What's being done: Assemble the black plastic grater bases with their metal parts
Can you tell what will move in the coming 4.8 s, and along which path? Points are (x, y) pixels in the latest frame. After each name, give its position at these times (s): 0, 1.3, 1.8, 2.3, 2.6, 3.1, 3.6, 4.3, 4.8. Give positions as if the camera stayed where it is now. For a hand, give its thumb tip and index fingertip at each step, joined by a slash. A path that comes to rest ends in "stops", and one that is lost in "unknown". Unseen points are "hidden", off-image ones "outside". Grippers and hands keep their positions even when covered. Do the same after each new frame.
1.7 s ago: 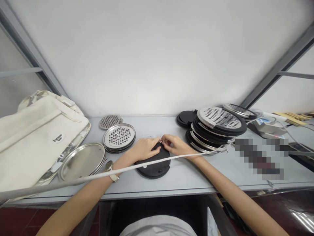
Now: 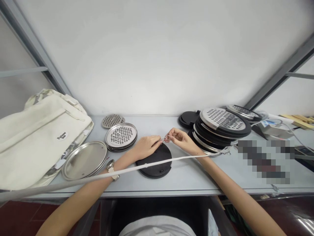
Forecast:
left hand: (161, 142)/(159, 146) (161, 140)/(157, 148) (161, 139)/(162, 143) (160, 140)/(163, 138) (161, 138)/(163, 140) (160, 141)/(162, 142) (160, 141)/(162, 142) (161, 143)/(164, 144) (160, 141)/(163, 142)
right hand: (170, 136)/(171, 138) (166, 144)/(165, 147) (166, 143)/(166, 145) (166, 140)/(167, 143) (165, 143)/(168, 145) (166, 145)/(170, 147) (165, 145)/(167, 146) (163, 145)/(164, 144) (165, 141)/(170, 147)

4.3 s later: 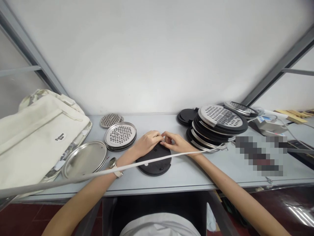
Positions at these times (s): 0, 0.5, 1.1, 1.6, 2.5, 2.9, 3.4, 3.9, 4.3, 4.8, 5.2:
left hand: (161, 141)/(164, 143) (159, 139)/(162, 140) (159, 140)/(161, 141) (164, 148)/(164, 141) (160, 140)/(161, 142) (160, 139)/(163, 141) (158, 138)/(162, 137) (161, 146)/(162, 137) stops
right hand: (163, 143)/(163, 142) (165, 140)/(169, 145) (163, 141)/(168, 145) (163, 142)/(169, 146) (166, 140)/(169, 146) (164, 141)/(166, 143) (164, 140)/(166, 143) (163, 141)/(164, 143) (162, 140)/(164, 142) (163, 142)/(166, 146) (164, 139)/(162, 142)

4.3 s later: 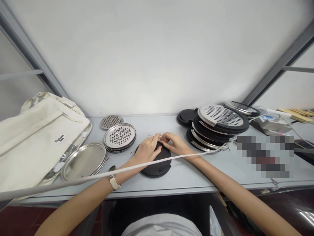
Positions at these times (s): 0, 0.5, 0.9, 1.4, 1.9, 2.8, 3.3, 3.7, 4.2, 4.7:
right hand: (162, 141)/(163, 143) (163, 143)/(166, 147) (163, 140)/(162, 143) (163, 142)/(163, 147) (164, 144)/(166, 150) (164, 143)/(164, 149) (165, 143)/(165, 148) (164, 144)/(166, 149) stops

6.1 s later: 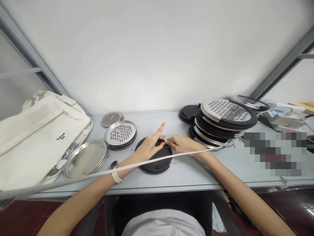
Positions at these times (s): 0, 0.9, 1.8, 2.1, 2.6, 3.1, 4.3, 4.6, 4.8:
small metal clip: (166, 142) (166, 141) (166, 139) (166, 139) (167, 139) (165, 138) stops
left hand: (164, 144)/(164, 123) (164, 144)/(165, 123) (163, 143)/(167, 127) (163, 143)/(167, 129) (163, 143)/(166, 129) (163, 142)/(167, 129) (158, 136)/(162, 137) (156, 137)/(164, 135) (156, 139)/(166, 135)

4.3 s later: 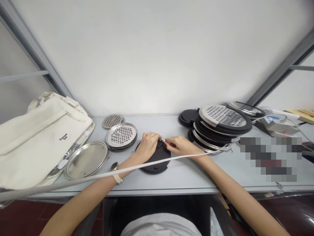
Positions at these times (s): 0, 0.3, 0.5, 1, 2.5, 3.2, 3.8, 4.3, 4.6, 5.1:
left hand: (158, 139)/(162, 140) (156, 140)/(164, 138) (156, 142)/(165, 138) (157, 143)/(167, 139) (163, 146)/(167, 141) (159, 142)/(164, 142) (157, 139)/(163, 139) (159, 137)/(163, 136) (157, 138)/(162, 137) (161, 146)/(165, 136)
right hand: (166, 145)/(172, 149) (167, 145)/(172, 150) (167, 146)/(172, 151) (167, 146)/(173, 150) (166, 146)/(170, 150) (167, 145)/(169, 149) (167, 142)/(170, 145) (165, 142)/(164, 144) (166, 140)/(168, 145) (165, 143)/(169, 149)

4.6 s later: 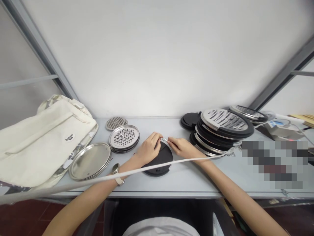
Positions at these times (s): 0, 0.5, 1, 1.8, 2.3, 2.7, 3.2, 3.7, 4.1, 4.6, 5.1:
left hand: (160, 140)/(164, 140) (163, 148)/(168, 139) (164, 149)/(169, 141) (164, 149)/(170, 140) (164, 149)/(169, 141) stops

